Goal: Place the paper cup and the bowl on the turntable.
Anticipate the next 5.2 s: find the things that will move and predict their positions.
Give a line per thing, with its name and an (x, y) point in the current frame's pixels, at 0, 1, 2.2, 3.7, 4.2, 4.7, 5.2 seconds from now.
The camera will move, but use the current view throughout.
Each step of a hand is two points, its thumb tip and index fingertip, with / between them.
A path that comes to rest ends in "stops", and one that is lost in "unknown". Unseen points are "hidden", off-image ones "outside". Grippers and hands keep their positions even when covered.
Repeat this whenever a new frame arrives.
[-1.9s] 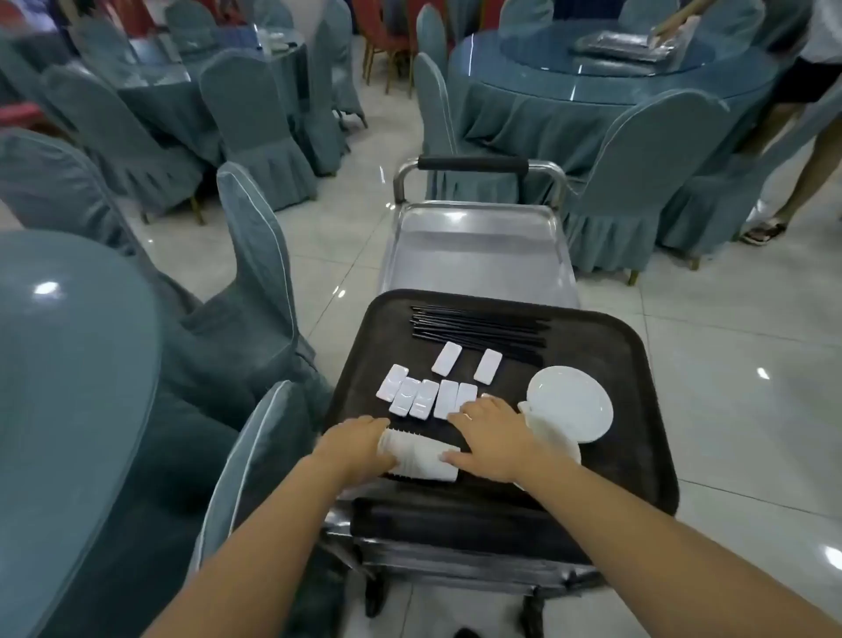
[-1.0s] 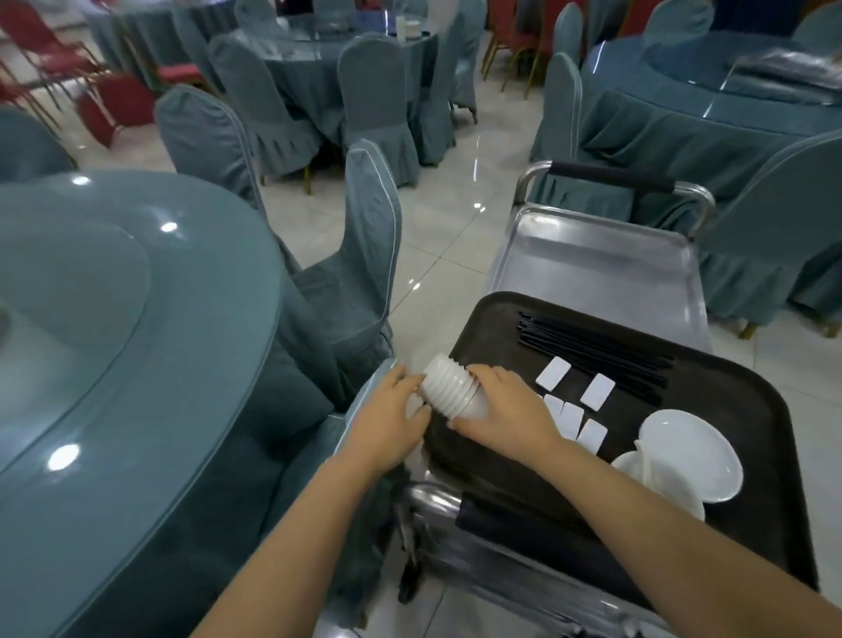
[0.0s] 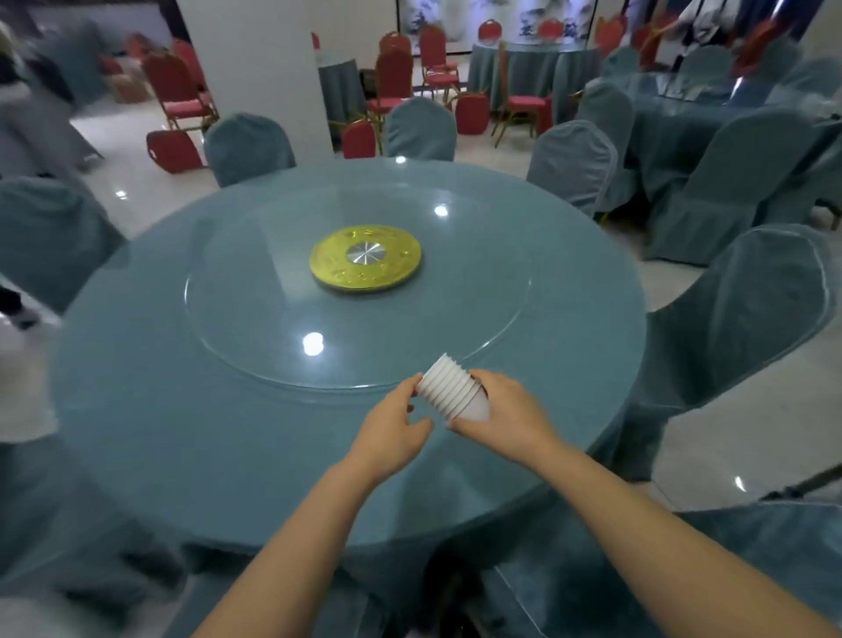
stack of white paper cups: (454, 389) (382, 281) (380, 288) stops
left hand: (427, 418)/(423, 372) (377, 292)/(374, 267) (398, 350)/(387, 324) outside outside outside outside
right hand: (443, 423)/(461, 380) (379, 295)/(389, 279) (423, 353)/(434, 320) outside outside outside outside

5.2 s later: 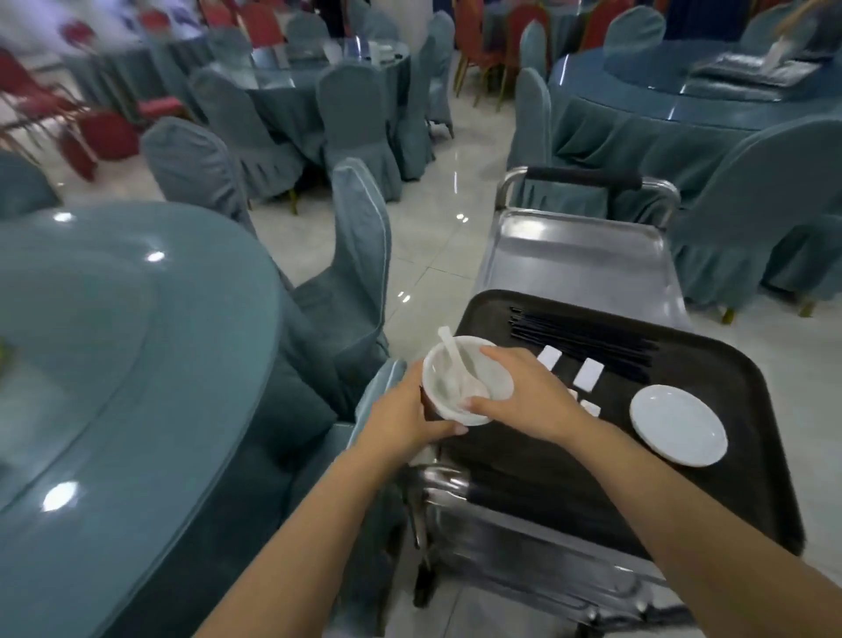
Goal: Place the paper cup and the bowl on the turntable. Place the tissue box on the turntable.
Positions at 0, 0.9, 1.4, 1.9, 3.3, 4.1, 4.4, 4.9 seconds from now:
white bowl with spoon: (466, 379) outside outside outside outside hidden hidden hidden
left hand: (475, 424)/(448, 362) outside outside outside outside (300, 469)/(307, 429) (450, 454)/(447, 414) (555, 443)/(546, 415)
right hand: (459, 400)/(473, 343) outside outside outside outside (353, 477)/(364, 415) (508, 472)/(518, 414) (621, 452)/(620, 403)

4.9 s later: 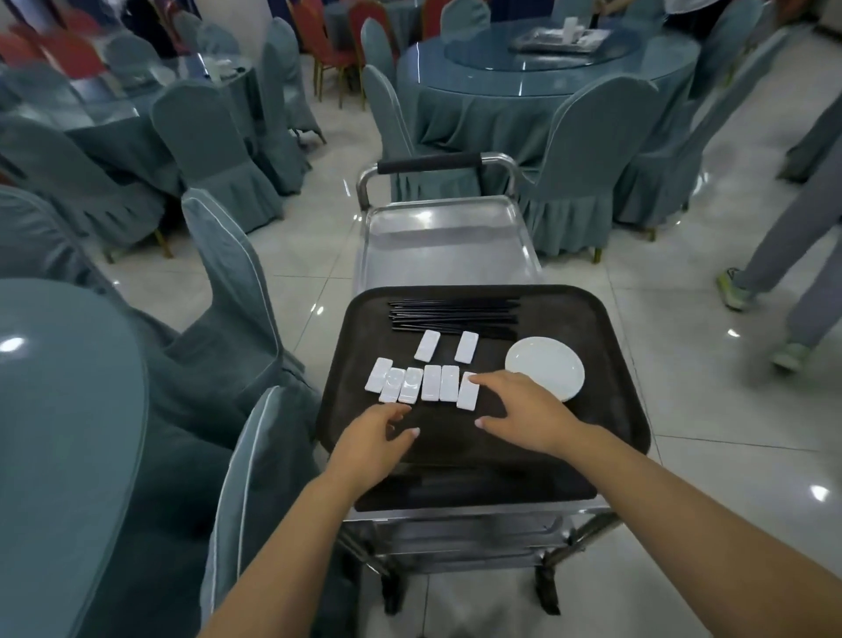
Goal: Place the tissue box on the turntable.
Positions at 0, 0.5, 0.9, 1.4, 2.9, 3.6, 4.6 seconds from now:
bunch of white rectangular rests: (449, 384) (449, 384) (449, 384) (449, 384) (424, 386) (404, 364) (351, 391)
left hand: (418, 428)/(409, 403) (420, 385)/(417, 368) (410, 378)/(411, 364) (414, 374)/(414, 363) (388, 382)/(387, 376) (406, 352)/(421, 354) (337, 356)/(366, 364)
right hand: (474, 416)/(467, 370) (460, 404)/(465, 361) (454, 405)/(460, 359) (458, 396)/(460, 353) (421, 398)/(409, 349) (395, 378)/(389, 314) (402, 398)/(402, 362)

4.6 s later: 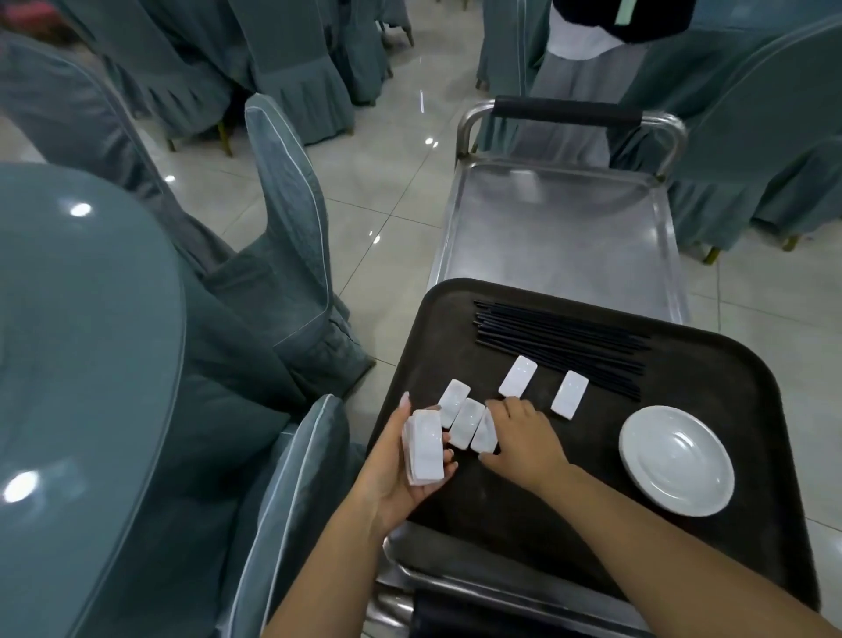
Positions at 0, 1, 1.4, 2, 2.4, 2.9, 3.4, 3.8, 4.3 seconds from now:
bunch of white rectangular rests: (424, 447) (434, 446) (415, 447) (409, 446) (396, 440) (412, 438) (394, 448) (405, 454) (429, 444)
white rectangular rest: (451, 401) (451, 401) (451, 401) (451, 401) (451, 401) (451, 401) (451, 401) (458, 408) (476, 443)
white rectangular rest: (466, 424) (466, 424) (466, 424) (457, 420) (463, 396) (432, 428) (393, 441) (412, 454) (444, 448)
white rectangular rest: (484, 430) (436, 442) (415, 444) hidden hidden hidden hidden hidden hidden
left hand: (415, 399)/(450, 415) (425, 394)/(462, 409) (404, 397)/(445, 405) (398, 399)/(445, 405) (374, 396)/(424, 403) (387, 390)/(430, 405) (393, 408)/(417, 402) (396, 415)/(419, 406) (421, 406)/(440, 402)
right hand: (478, 449)/(486, 399) (430, 475)/(438, 378) (469, 430)/(481, 378) (455, 448)/(459, 398) (465, 427)/(465, 364) (433, 460)/(418, 397) (447, 421)/(454, 375) (443, 424)/(455, 373) (465, 470)/(463, 396)

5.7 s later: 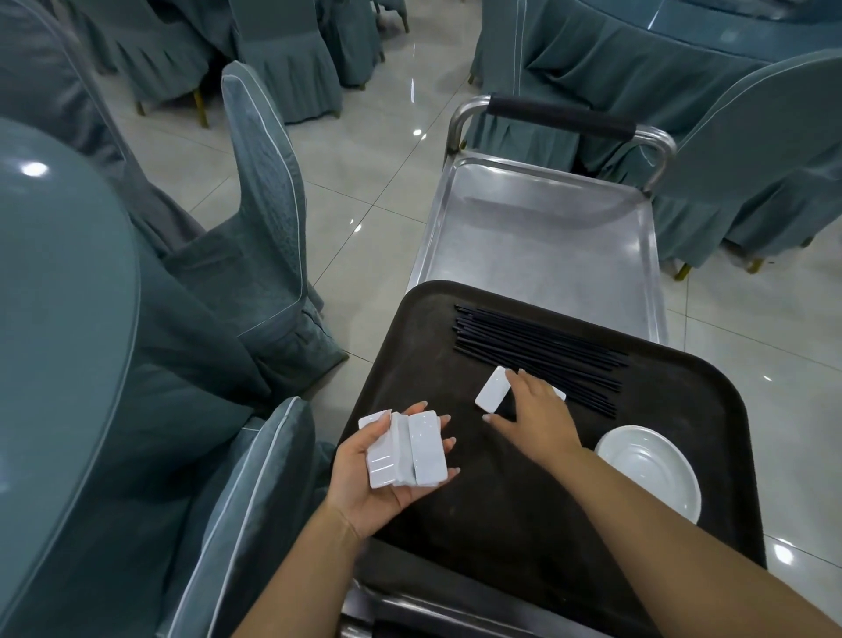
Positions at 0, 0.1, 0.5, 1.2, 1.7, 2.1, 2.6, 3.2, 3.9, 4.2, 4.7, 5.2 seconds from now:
bunch of white rectangular rests: (404, 450) (402, 452) (410, 452) (432, 456) (432, 463) (434, 470) (436, 480) (352, 486) outside outside outside outside
white rectangular rest: (426, 447) (423, 450) (435, 449) (471, 454) (473, 463) (483, 481) hidden hidden hidden hidden hidden hidden
white rectangular rest: (493, 388) (491, 389) (511, 402) (547, 409) (521, 421) (509, 472) (480, 478) hidden hidden hidden hidden hidden
white rectangular rest: (558, 393) (558, 393) (558, 401) (558, 413) (536, 425) (534, 486) hidden hidden hidden hidden hidden hidden
left hand: (406, 415)/(431, 405) (403, 418)/(429, 408) (405, 418)/(434, 411) (433, 420)/(456, 413) (433, 429)/(455, 421) (427, 440)/(457, 434) (422, 454)/(439, 443) (343, 457)/(366, 441) outside outside outside outside
right hand: (484, 412)/(509, 365) (480, 409)/(504, 362) (500, 419)/(518, 372) (533, 433)/(550, 376) (508, 451)/(513, 378) (494, 503)/(475, 415) (473, 513)/(439, 426) (373, 554)/(338, 456) outside outside outside outside

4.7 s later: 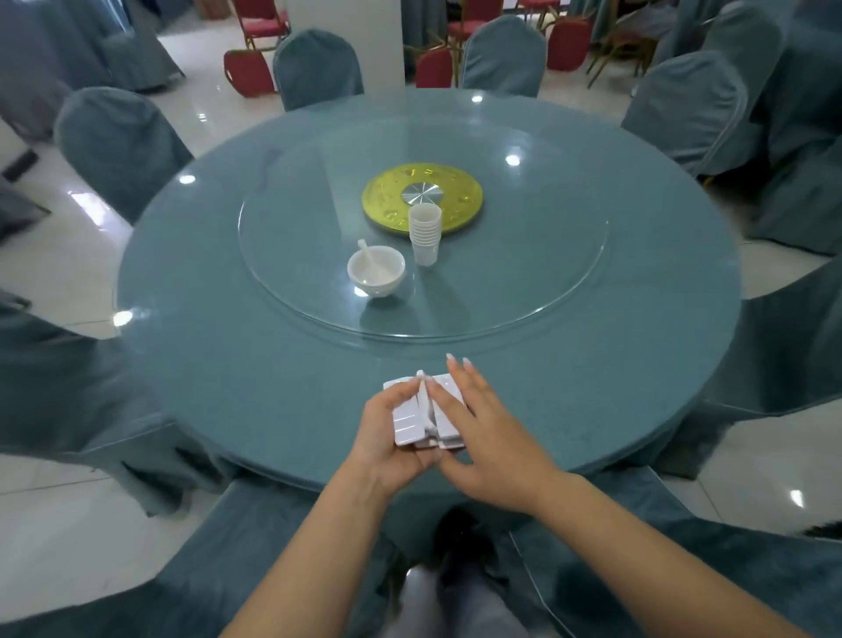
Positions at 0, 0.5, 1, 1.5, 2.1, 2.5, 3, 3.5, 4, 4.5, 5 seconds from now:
bunch of white rectangular rests: (425, 410) (436, 315) (443, 312) (452, 308) (455, 311) (456, 311) (466, 304) stops
left hand: (428, 386)/(444, 387) (436, 296)/(452, 291) (450, 292)/(452, 295) (448, 283)/(429, 292) (430, 297)/(416, 285) (418, 305)/(419, 295) (414, 293)/(414, 284) (397, 312)/(398, 291) (407, 307)/(401, 296) (405, 325)/(396, 309) (403, 310)/(403, 296)
right hand: (436, 446)/(427, 371) (459, 323)/(442, 277) (470, 313)/(456, 280) (482, 301)/(482, 279) (480, 314)/(477, 289) (463, 340)/(452, 318) (475, 309)/(471, 299) (488, 318)/(487, 293) (493, 323)/(503, 307) (484, 314)/(490, 295) (464, 303)/(474, 279)

